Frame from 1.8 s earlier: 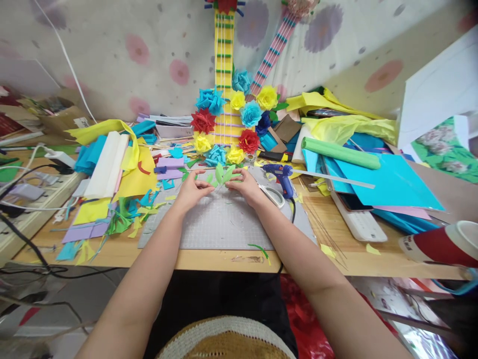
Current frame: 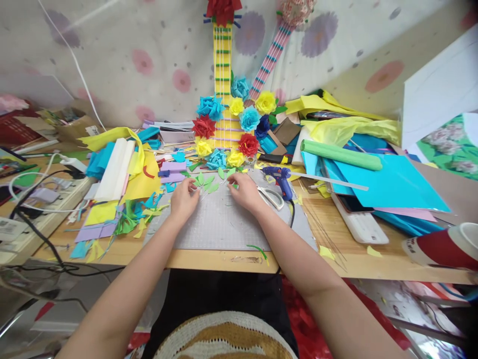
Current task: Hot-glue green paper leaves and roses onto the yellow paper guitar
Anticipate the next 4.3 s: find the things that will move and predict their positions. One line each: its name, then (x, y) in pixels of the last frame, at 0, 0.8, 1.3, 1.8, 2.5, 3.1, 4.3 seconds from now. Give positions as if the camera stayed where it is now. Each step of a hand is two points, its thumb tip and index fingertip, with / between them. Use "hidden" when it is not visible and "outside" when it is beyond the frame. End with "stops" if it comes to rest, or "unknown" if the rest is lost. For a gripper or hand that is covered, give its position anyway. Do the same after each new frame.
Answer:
light green paper leaf sprig: (207, 183) (207, 183) (207, 183) (207, 183) (217, 179) (211, 180) (210, 184)
left hand: (198, 190)/(197, 182) (191, 183)/(182, 174) (186, 179)/(172, 171) (185, 167)/(170, 162) (208, 185)/(205, 175) (198, 188)/(192, 181) (206, 197)/(201, 192)
right hand: (230, 186)/(226, 182) (212, 199)/(206, 191) (207, 203)/(203, 193) (201, 205)/(200, 193) (231, 183)/(224, 173) (218, 192)/(212, 181) (223, 192)/(223, 186)

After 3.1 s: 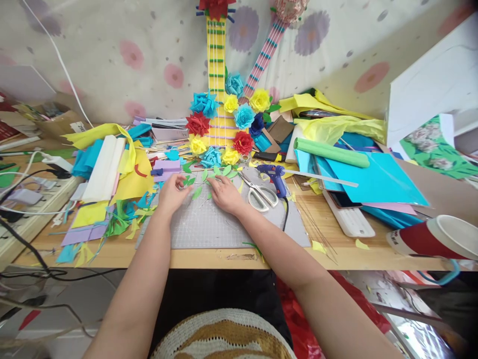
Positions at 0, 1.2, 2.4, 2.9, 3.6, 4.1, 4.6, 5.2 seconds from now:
light green paper leaf sprig: (206, 178) (205, 183) (207, 182) (210, 187) (212, 185) (213, 187) (204, 180) (205, 184)
left hand: (193, 187)/(186, 180) (200, 196)/(196, 191) (194, 176)/(190, 178) (210, 178)/(205, 179) (214, 186)/(209, 182) (214, 189)/(208, 185) (208, 180)/(194, 179) (215, 188)/(209, 187)
right hand: (213, 191)/(206, 180) (218, 190)/(218, 185) (219, 185)/(223, 177) (209, 192)/(213, 182) (215, 189)/(219, 176) (216, 193)/(217, 176) (210, 189)/(213, 188) (215, 194)/(217, 195)

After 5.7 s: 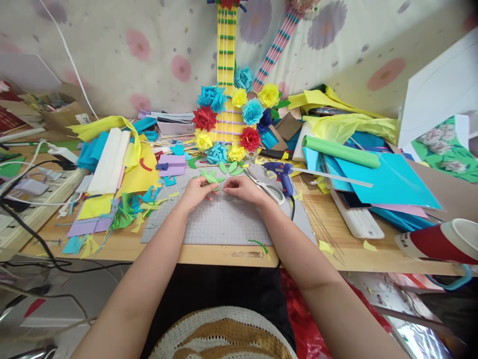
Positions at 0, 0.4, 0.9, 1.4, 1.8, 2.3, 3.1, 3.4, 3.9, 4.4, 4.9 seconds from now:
blue hot glue gun: (282, 172) (282, 172) (282, 172) (282, 171) (295, 161) (248, 172) (240, 179) stops
left hand: (222, 185)/(217, 185) (222, 182)/(216, 184) (214, 176)/(209, 180) (206, 171)/(204, 174) (208, 173)/(206, 175) (208, 174)/(206, 176) stops
right hand: (222, 191)/(224, 191) (222, 190)/(224, 190) (242, 170)/(244, 174) (279, 178)/(290, 182) (284, 166)/(282, 170) (240, 176)/(241, 180) (233, 186)/(234, 182) stops

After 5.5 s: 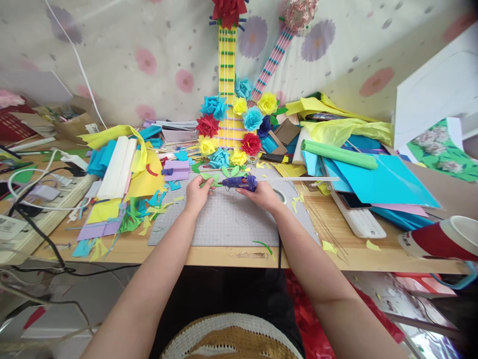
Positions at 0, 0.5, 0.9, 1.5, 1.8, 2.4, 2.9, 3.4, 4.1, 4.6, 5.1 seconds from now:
blue hot glue gun: (243, 183) (248, 181) (277, 164) (282, 171) stops
left hand: (214, 179)/(211, 182) (211, 177)/(209, 179) (214, 178)/(210, 181) (215, 179)/(211, 182) (216, 180)/(212, 183) (216, 180)/(212, 183) (216, 180)/(213, 182) (215, 180)/(213, 181) (215, 180)/(213, 182) (217, 179)/(212, 182) (226, 188)/(218, 190)
right hand: (237, 189)/(238, 185) (240, 187)/(241, 184) (269, 166)/(266, 176) (273, 173)/(278, 178) (271, 176)/(278, 177) (253, 179)/(241, 168) (241, 184)/(226, 179) unknown

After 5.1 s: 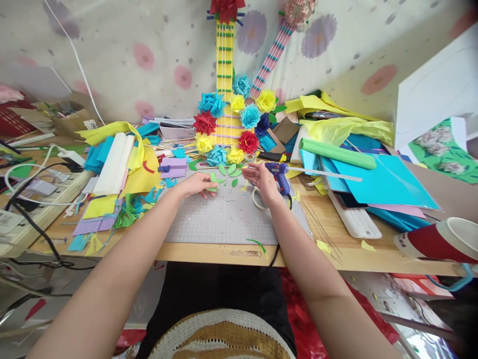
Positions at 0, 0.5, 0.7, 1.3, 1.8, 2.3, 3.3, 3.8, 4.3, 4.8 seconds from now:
left hand: (222, 186)/(213, 188) (225, 189)/(215, 188) (223, 189)/(217, 187) (217, 184)/(218, 181) (214, 196)/(212, 192) (217, 198)/(213, 197) (198, 181)/(197, 181) (202, 185)/(204, 182) (211, 191)/(217, 187) (207, 185)/(210, 171)
right hand: (261, 161)/(246, 162) (257, 163)/(244, 168) (256, 164)/(244, 169) (241, 176)/(240, 176) (236, 190)/(228, 185) (233, 198)/(225, 194) (244, 184)/(237, 180) (235, 186)/(230, 185) (233, 190)/(226, 188) (239, 189)/(228, 182)

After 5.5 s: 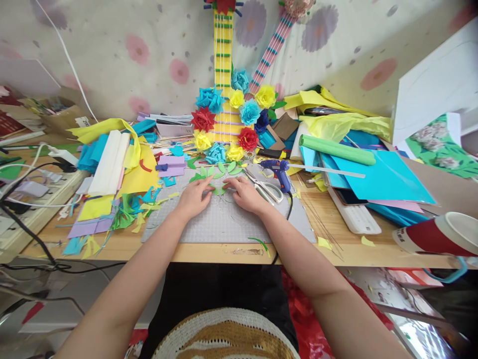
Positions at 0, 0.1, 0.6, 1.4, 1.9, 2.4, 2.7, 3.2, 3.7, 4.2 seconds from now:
dark green paper leaf: (197, 177) (197, 177) (197, 177) (197, 177) (197, 177) (201, 177) (200, 176) (222, 176) (225, 179) (203, 165)
left hand: (210, 192)/(216, 176) (210, 192)/(216, 176) (210, 192)/(216, 173) (177, 172)/(172, 154) (191, 181)/(191, 179) (197, 183)/(196, 182) (192, 177)/(193, 178) (222, 183)/(217, 181) (226, 190)/(222, 184) (208, 176)/(202, 172)
right hand: (237, 193)/(221, 183) (236, 193)/(221, 183) (237, 193)/(221, 181) (242, 186)/(232, 188) (242, 184)/(236, 181) (242, 183)/(239, 173) (242, 183)/(239, 174) (239, 185)/(237, 172) (230, 187)/(229, 172) (233, 177)/(236, 168)

